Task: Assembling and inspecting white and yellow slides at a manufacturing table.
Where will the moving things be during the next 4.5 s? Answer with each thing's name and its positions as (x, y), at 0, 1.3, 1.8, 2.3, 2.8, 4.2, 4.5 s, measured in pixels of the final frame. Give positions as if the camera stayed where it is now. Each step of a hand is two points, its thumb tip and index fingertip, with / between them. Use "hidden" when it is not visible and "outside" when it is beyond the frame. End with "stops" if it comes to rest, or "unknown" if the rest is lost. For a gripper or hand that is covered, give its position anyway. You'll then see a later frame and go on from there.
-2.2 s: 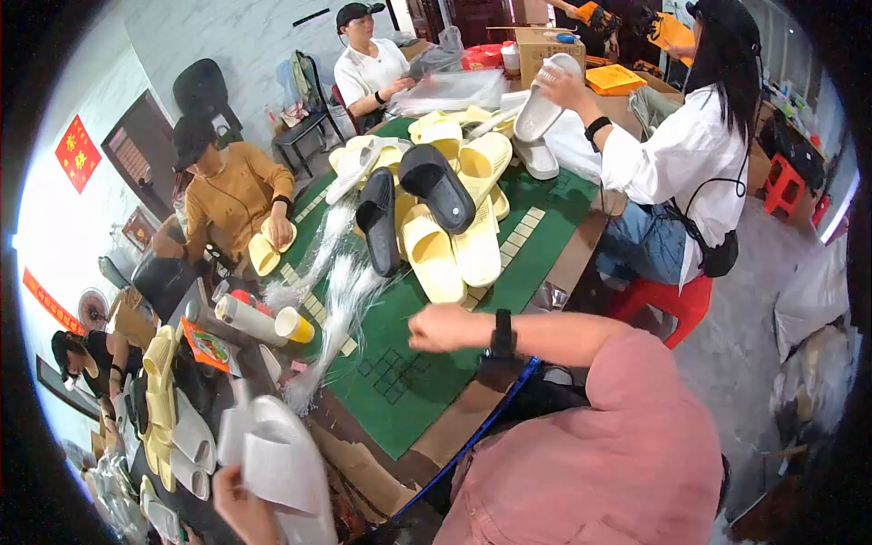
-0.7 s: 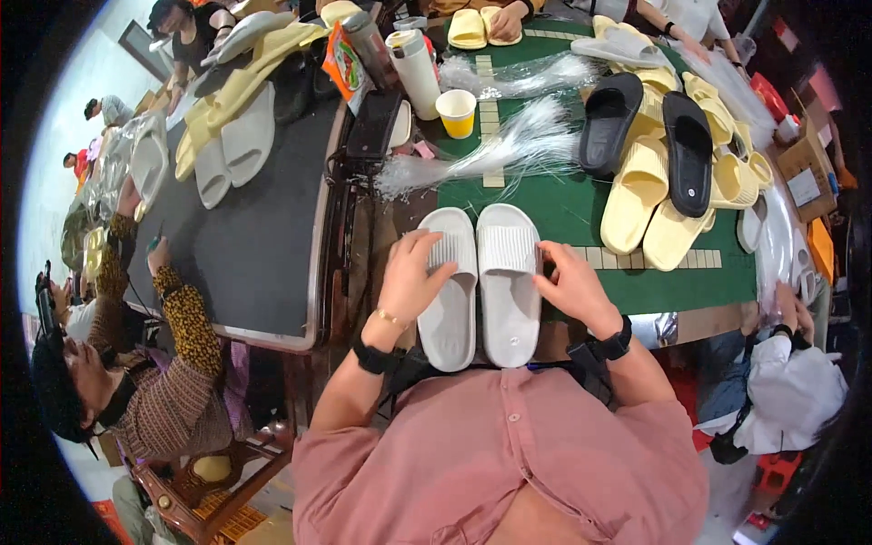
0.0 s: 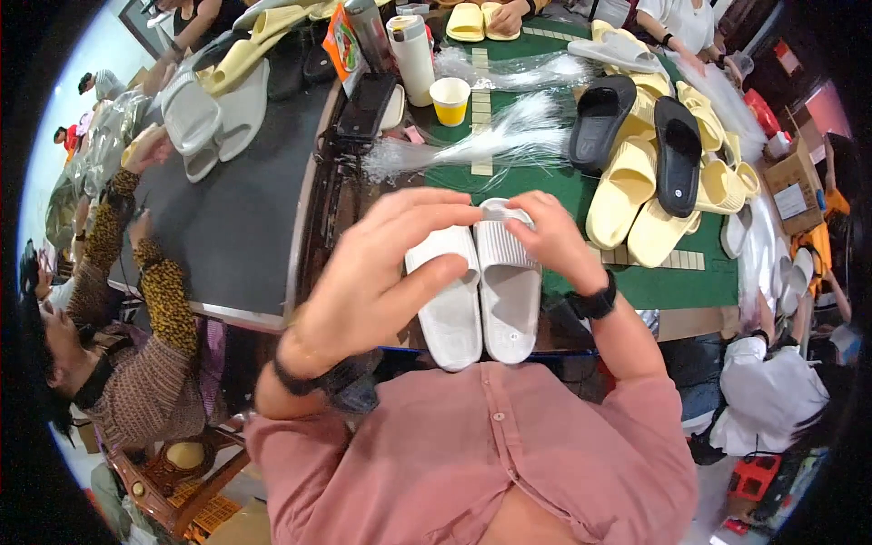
white ribbed slide: (447, 300) (447, 300) (447, 300) (447, 300) (447, 300) (469, 265) (662, 51)
white ribbed slide: (508, 283) (508, 283) (508, 283) (508, 283) (508, 283) (561, 239) (682, 94)
black ribbed slide: hidden hidden hidden hidden hidden (172, 161) (168, 194)
thin clear plastic tie: (488, 211) (467, 194) (461, 217) (471, 211) (472, 212) hidden hidden
left hand: (456, 270)/(470, 219) (444, 194)/(440, 177) (456, 210)/(454, 208) (466, 213)/(465, 205) (465, 214)/(465, 209) (188, 158)/(159, 163) (157, 204)/(143, 205)
right hand: (509, 223)/(510, 206) (471, 223)/(475, 204) (467, 232)/(470, 218) (476, 216)/(477, 211) (474, 220)/(475, 215) (574, 217)/(589, 170) (698, 88)/(727, 79)

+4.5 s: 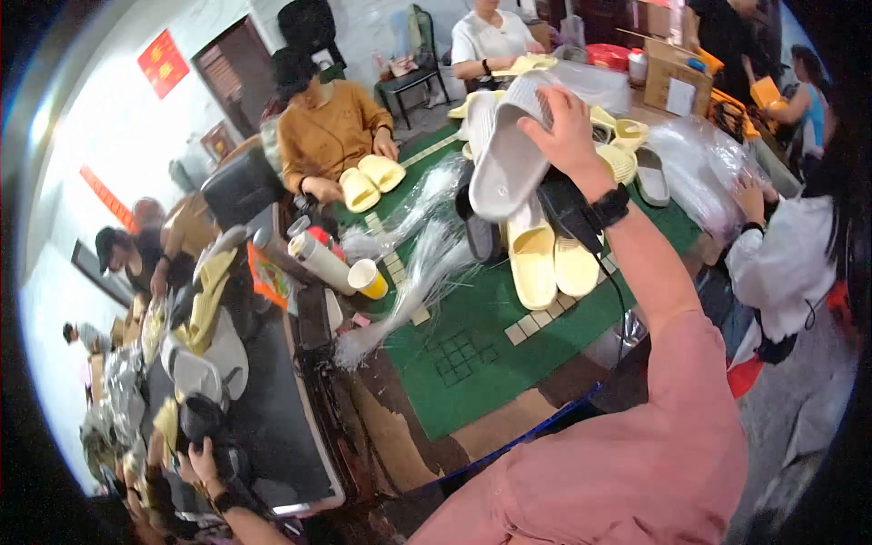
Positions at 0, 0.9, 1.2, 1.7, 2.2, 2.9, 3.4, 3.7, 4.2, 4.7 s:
white ribbed slide: (481, 125) (497, 148) stops
white ribbed slide: (515, 147) (546, 145) stops
black ribbed slide: (204, 429) (263, 417) (359, 377) (423, 386) (418, 399) (438, 402) (431, 396) stops
black ribbed slide: (229, 470) (286, 461) (409, 430) (473, 408) (476, 399) (486, 387) (486, 387) (487, 387) (487, 379) (487, 379)
left hand: (199, 439)/(186, 441) (248, 438)/(246, 448) (355, 426)/(353, 407) (399, 399)/(382, 382) (404, 419)/(386, 403) (414, 415)/(406, 421) (447, 405)/(440, 395) (449, 407)/(445, 407) stops
right hand: (522, 130)/(536, 96) (485, 325)/(481, 316) (474, 353)/(469, 340) (519, 385)/(518, 344) (488, 394)/(477, 354) (484, 378)/(471, 346) (487, 380)/(473, 346) (485, 379)/(471, 347) (467, 403)/(469, 395) (470, 402)/(476, 394)

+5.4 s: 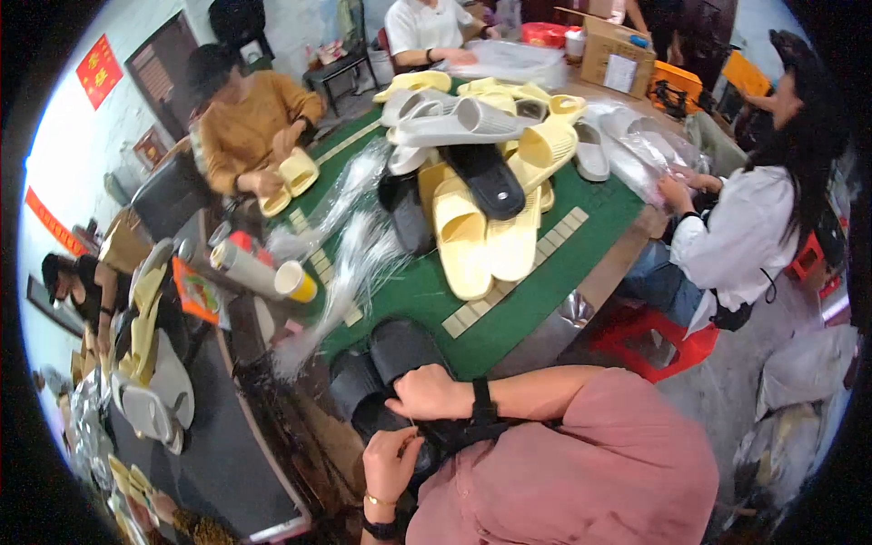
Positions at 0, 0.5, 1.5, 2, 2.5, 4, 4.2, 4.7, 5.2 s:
black ribbed slide: (368, 406) (381, 352) (432, 109) stops
black ribbed slide: (416, 375) (436, 309) (525, 111) stops
white ribbed slide: (146, 410) (146, 410) (138, 403) (149, 405) (194, 309) (315, 439) (350, 424) (386, 415) (386, 418)
white ribbed slide: (166, 433) (166, 433) (161, 429) (173, 414) (311, 400) (467, 379) (454, 377) (429, 380) (427, 380)
thin clear plastic tie: (413, 424) (396, 345) hidden hidden hidden hidden hidden hidden hidden
left hand: (420, 440)/(412, 430) (407, 446)/(396, 426) (169, 415)/(182, 412) (193, 428)/(200, 429) (359, 429)/(345, 410) (266, 455)/(257, 447) (295, 398)/(293, 387) (383, 413)/(351, 392) (393, 423)/(358, 405)
right hand: (391, 404)/(412, 397) (406, 331)/(429, 333) (447, 331)/(452, 330) (444, 342)/(448, 340) (372, 440)/(343, 385) (516, 311)/(495, 305) (450, 301)/(432, 291) (442, 361)/(428, 324) (418, 287)/(421, 279)

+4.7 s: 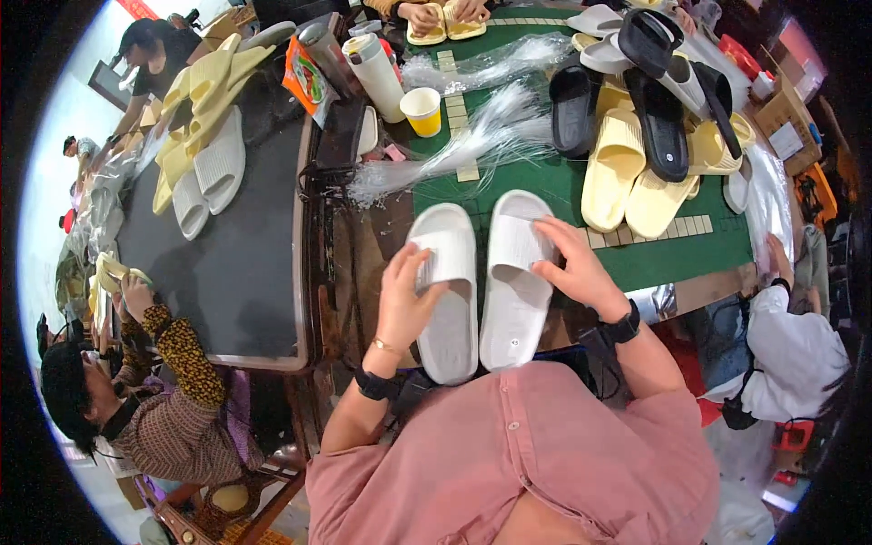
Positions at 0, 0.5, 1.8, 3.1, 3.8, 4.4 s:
thin clear plastic tie: hidden hidden hidden hidden (489, 376) (516, 360)
left hand: (443, 287)/(424, 250) (448, 304)/(426, 267) (402, 203)/(413, 186) (441, 252)/(444, 246) (471, 375)/(464, 371) (491, 365)/(490, 362)
right hand: (536, 270)/(540, 226) (541, 186)/(547, 181) (638, 222)/(639, 221) (583, 236)/(586, 212) (506, 386)/(518, 375) (538, 385)/(555, 383)

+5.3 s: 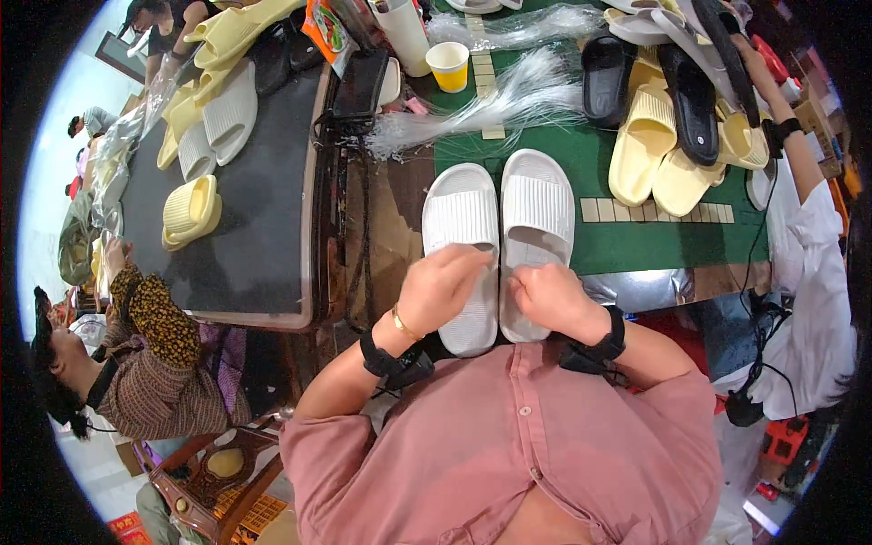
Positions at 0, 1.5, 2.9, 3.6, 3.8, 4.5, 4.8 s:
thin clear plastic tie: (501, 267) (495, 257) (492, 183) stops
left hand: (472, 266)/(484, 256) (428, 187)/(423, 186) (482, 188)/(479, 183) (484, 189)/(480, 182) (485, 190)/(482, 183) stops
right hand: (511, 284)/(524, 289) (571, 180)/(569, 179) (501, 186)/(504, 184) stops

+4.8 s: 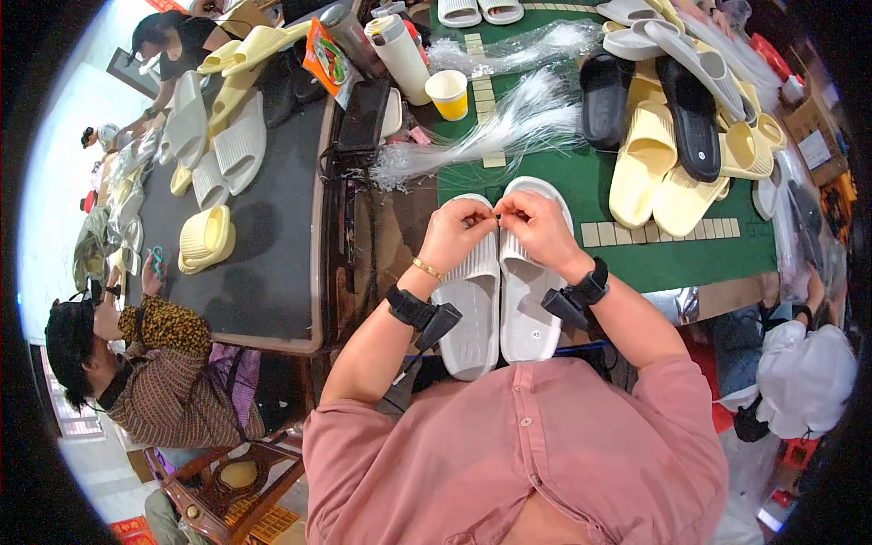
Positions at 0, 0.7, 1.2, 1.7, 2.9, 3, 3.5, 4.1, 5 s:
white ribbed slide: (467, 287) (467, 287) (465, 287) (490, 264) hidden hidden hidden hidden hidden
white ribbed slide: (533, 272) (533, 272) (537, 263) (551, 227) hidden hidden hidden hidden hidden
yellow ribbed slide: (204, 237) (204, 237) (201, 237) (206, 236) (512, 313) (511, 299) (474, 249) (489, 269) (478, 291)
yellow ribbed slide: (219, 248) (219, 248) hidden hidden (518, 227) (545, 213) (567, 203) (543, 248) (542, 282)
thin clear plastic tie: (497, 217) (499, 209) (499, 305) hidden hidden hidden hidden hidden hidden
left hand: (492, 223)/(488, 216) (490, 219)/(486, 205) (237, 209)/(194, 199) (221, 232)/(205, 216) (467, 367)/(486, 362) (463, 341)/(463, 318) (424, 271)/(423, 251) (465, 236)/(436, 194) (498, 272)/(469, 228)
right hand: (504, 220)/(501, 213) (513, 211)/(511, 202) (506, 303)/(527, 294) (537, 251)/(547, 250) (571, 165)/(536, 172) (586, 172)/(561, 171) (613, 188)/(601, 176) (567, 206)/(570, 184) (566, 140)/(569, 135)

